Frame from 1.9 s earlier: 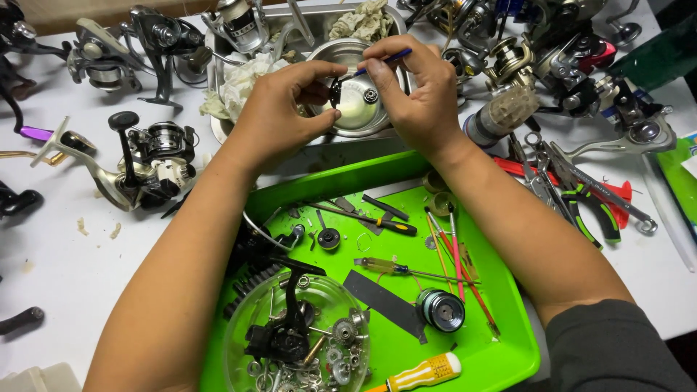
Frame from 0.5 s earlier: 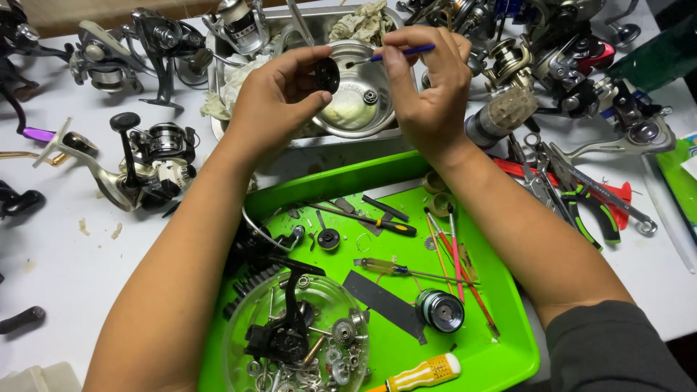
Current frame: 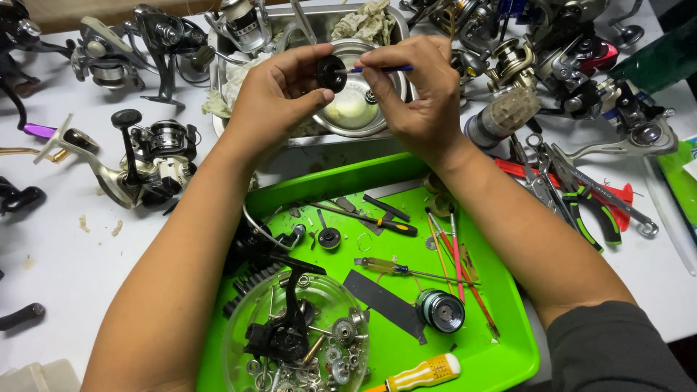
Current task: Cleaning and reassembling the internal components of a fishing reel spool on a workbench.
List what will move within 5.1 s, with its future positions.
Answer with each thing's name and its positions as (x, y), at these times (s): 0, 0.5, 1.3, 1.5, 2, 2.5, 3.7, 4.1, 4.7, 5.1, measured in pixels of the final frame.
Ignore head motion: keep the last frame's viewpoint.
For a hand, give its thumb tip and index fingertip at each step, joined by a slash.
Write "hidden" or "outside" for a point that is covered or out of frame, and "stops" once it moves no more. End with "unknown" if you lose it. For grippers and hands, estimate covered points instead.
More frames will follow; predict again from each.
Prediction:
right hand: (364, 67)/(366, 65) (361, 70)/(364, 67) (370, 66)/(369, 60) (381, 55)/(381, 47) (381, 55)/(375, 52) (370, 61)/(369, 58) (366, 62)/(369, 56) (364, 66)/(363, 57) (363, 66)/(369, 60) (368, 62)/(375, 57)

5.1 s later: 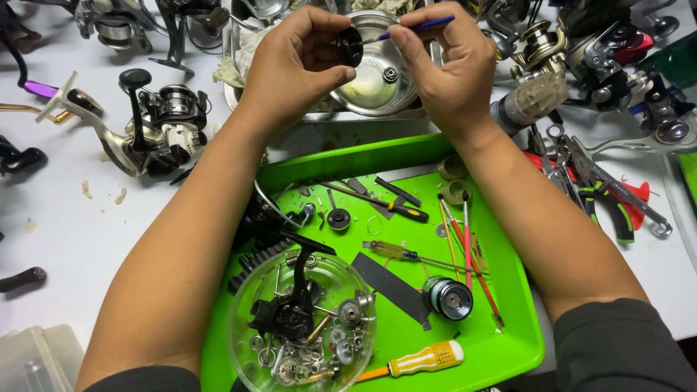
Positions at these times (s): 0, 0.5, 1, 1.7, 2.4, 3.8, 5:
blue-handled small paintbrush: (407, 30) (403, 35) (399, 41) (399, 45) (407, 39) (400, 38) (397, 46)
right hand: (395, 31)/(402, 27) (398, 36)/(402, 12) (385, 42)/(400, 36) (381, 47)/(391, 41) (400, 35)/(401, 37) (392, 44)/(386, 35) (388, 47)/(380, 41)

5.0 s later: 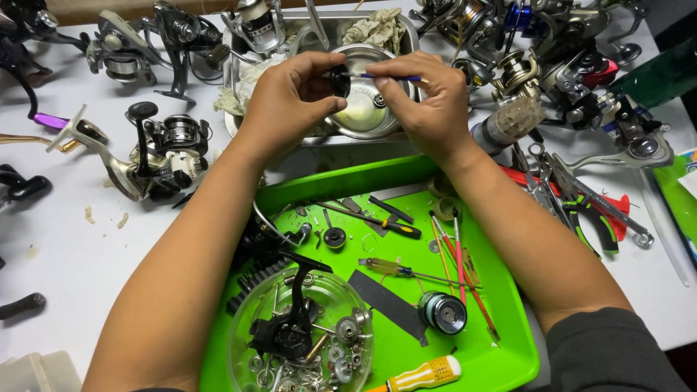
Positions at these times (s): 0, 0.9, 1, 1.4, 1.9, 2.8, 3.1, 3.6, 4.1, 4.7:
blue-handled small paintbrush: (384, 77) (396, 66) (411, 62) (387, 83) (385, 85) (392, 75) (387, 75) (387, 77) (390, 81) (390, 82)
left hand: (346, 105)/(346, 58) (348, 102)/(345, 53) (344, 97)/(340, 51) (348, 100)/(344, 55) (349, 112)/(357, 73) (345, 112)/(345, 33) (345, 112)/(343, 31) (343, 112)/(343, 34) (343, 115)/(346, 46) (343, 115)/(348, 54)
right hand: (377, 78)/(369, 73) (395, 65)/(386, 60) (413, 54)/(401, 53) (376, 94)/(368, 95) (378, 86)/(370, 85) (384, 74)/(381, 71) (378, 73)/(376, 67) (378, 76)/(373, 70) (384, 77)/(377, 76) (383, 80)/(377, 78)

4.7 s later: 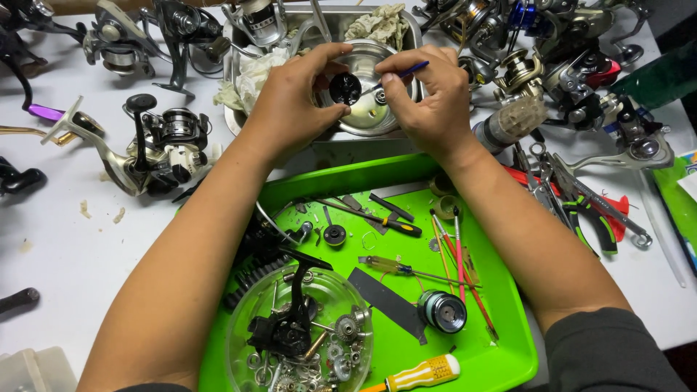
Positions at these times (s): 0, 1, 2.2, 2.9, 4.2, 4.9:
blue-handled small paintbrush: (393, 78) (392, 78) (377, 76) (368, 81) (385, 73) (395, 65)
left hand: (344, 111)/(351, 49) (347, 112)/(348, 40) (338, 111)/(351, 30) (339, 111)/(356, 34) (340, 112)/(358, 41) (343, 108)/(352, 41)
right hand: (387, 76)/(380, 74) (383, 76)/(377, 74) (371, 79)/(368, 67) (367, 85)/(363, 84) (378, 76)/(374, 70) (390, 64)/(385, 59)

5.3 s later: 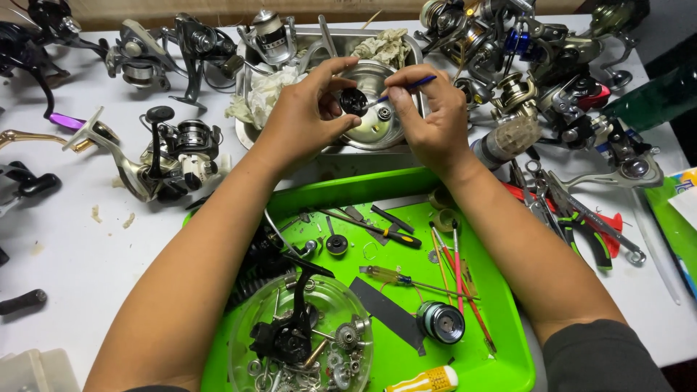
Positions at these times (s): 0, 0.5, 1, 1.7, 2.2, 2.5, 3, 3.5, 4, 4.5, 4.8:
blue-handled small paintbrush: (401, 91) (396, 94) (397, 87) (416, 74) (384, 103) (404, 85) (393, 98) (401, 85) (393, 87) stops
right hand: (393, 89)/(389, 87) (387, 95)/(386, 89) (390, 86)/(388, 81) (409, 73)/(403, 69) (378, 100)/(376, 100) (397, 83)/(394, 84) (386, 95)/(383, 93) (394, 83)/(391, 79) (385, 87)/(383, 81) (377, 94)/(376, 90) (380, 91)/(378, 86)

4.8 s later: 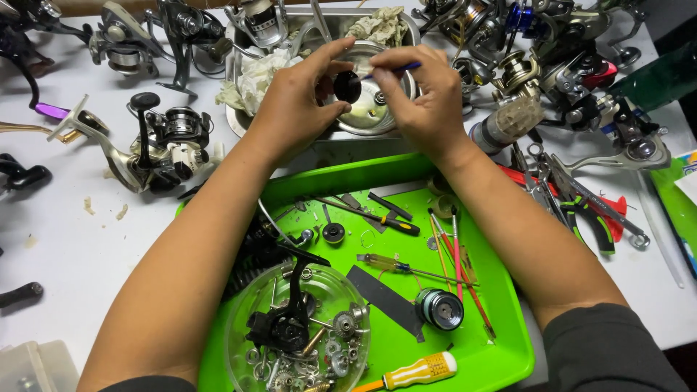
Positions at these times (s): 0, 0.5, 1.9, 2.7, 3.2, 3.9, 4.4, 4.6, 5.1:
round black drag knob: (346, 87) (345, 83) (348, 68) (350, 68) (341, 67) (340, 65) (340, 65) (340, 66) (342, 71)
blue-handled small paintbrush: (388, 72) (381, 87) (400, 62) (383, 79) (402, 56) (388, 74) (391, 71) (384, 73) (384, 75)
left hand: (346, 111)/(353, 39) (345, 105)/(352, 49) (349, 77)/(351, 64) (341, 72)/(343, 62) (337, 69)/(334, 65) (333, 65)/(336, 60) (339, 69)/(334, 64) (339, 67)/(334, 66) (339, 62)/(332, 68)
right hand: (374, 72)/(372, 67) (374, 83)/(371, 84) (394, 59)/(392, 56) (376, 74)/(373, 76) (395, 54)/(395, 49) (381, 71)/(379, 70) (386, 69)/(385, 64) (377, 68)/(377, 68) (377, 71)/(378, 70)

